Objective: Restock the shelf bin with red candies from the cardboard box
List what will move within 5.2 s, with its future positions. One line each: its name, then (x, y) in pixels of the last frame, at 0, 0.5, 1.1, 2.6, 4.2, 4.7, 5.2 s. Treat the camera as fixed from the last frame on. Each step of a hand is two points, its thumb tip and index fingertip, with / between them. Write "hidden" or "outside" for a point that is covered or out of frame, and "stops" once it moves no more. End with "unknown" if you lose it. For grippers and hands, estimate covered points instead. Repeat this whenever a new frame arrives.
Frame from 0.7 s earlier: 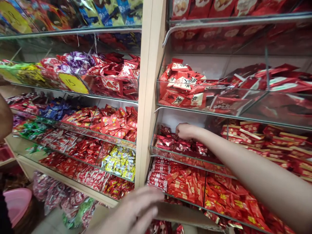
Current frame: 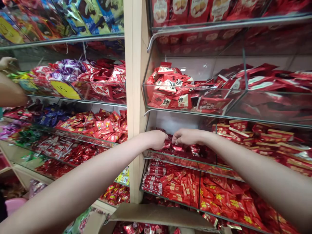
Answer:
left hand: (165, 145)/(166, 143) (171, 150)/(170, 149) (173, 160)/(168, 151) (171, 160)/(168, 151) unknown
right hand: (179, 144)/(173, 146) (175, 144)/(170, 147) (167, 143)/(165, 143) (156, 136)/(154, 135) (167, 143)/(167, 144) (171, 143)/(171, 145) (195, 148)/(192, 150)

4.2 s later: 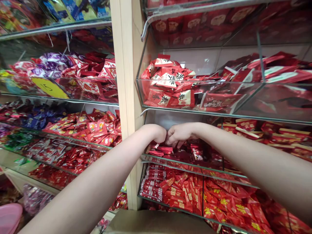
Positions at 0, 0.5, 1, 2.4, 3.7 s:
right hand: (167, 146)/(167, 147) (171, 146)/(171, 148) (198, 151)/(194, 152) (160, 140)/(162, 136) (175, 147)/(177, 135)

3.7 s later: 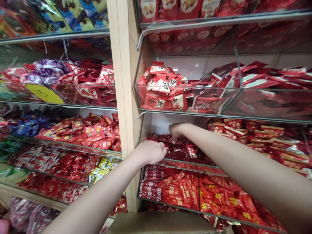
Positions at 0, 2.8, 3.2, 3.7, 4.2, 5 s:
dark red foil candy packet: hidden (206, 230) (199, 225) (195, 216) (187, 214) (208, 208)
left hand: (168, 147)/(162, 152) (174, 157)/(178, 148) (197, 206)/(197, 205) (192, 206)/(190, 202) (190, 233)/(182, 204) (176, 193)/(184, 187)
right hand: (172, 147)/(173, 136) (211, 218)/(214, 233) (204, 207)/(200, 205) (205, 222)/(206, 217) outside/(199, 204) (218, 210)/(215, 201)

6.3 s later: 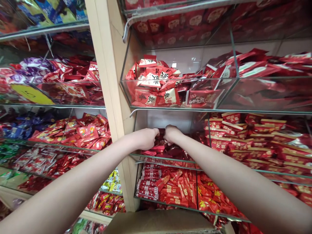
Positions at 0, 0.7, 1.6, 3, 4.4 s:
left hand: (154, 141)/(159, 139) (154, 148)/(155, 151) (146, 157)/(149, 149) (156, 148)/(154, 148) (160, 152)/(163, 151)
right hand: (166, 141)/(165, 141) (162, 146)/(163, 144) (162, 147)/(164, 148) (167, 141)/(165, 142) (175, 153)/(173, 154)

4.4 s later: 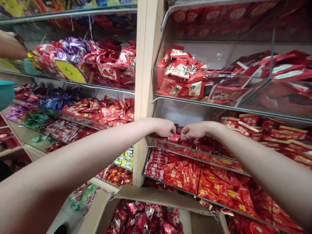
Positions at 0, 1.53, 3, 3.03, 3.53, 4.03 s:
left hand: (172, 138)/(175, 138) (169, 136)/(168, 138) (169, 136)/(167, 138) (170, 136)/(168, 138) (170, 137)/(168, 139) (170, 138)/(171, 137)
right hand: (186, 141)/(184, 142) (176, 139)/(172, 134) (171, 139)/(174, 139) (171, 139)/(174, 139) (174, 139)/(176, 140) unknown

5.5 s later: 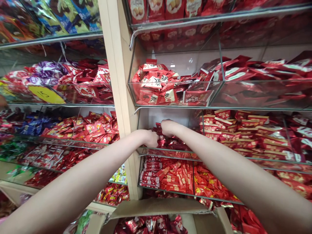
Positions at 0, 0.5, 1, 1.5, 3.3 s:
left hand: (159, 146)/(159, 142) (157, 146)/(158, 141) (157, 146)/(155, 147) (157, 146)/(156, 147) outside

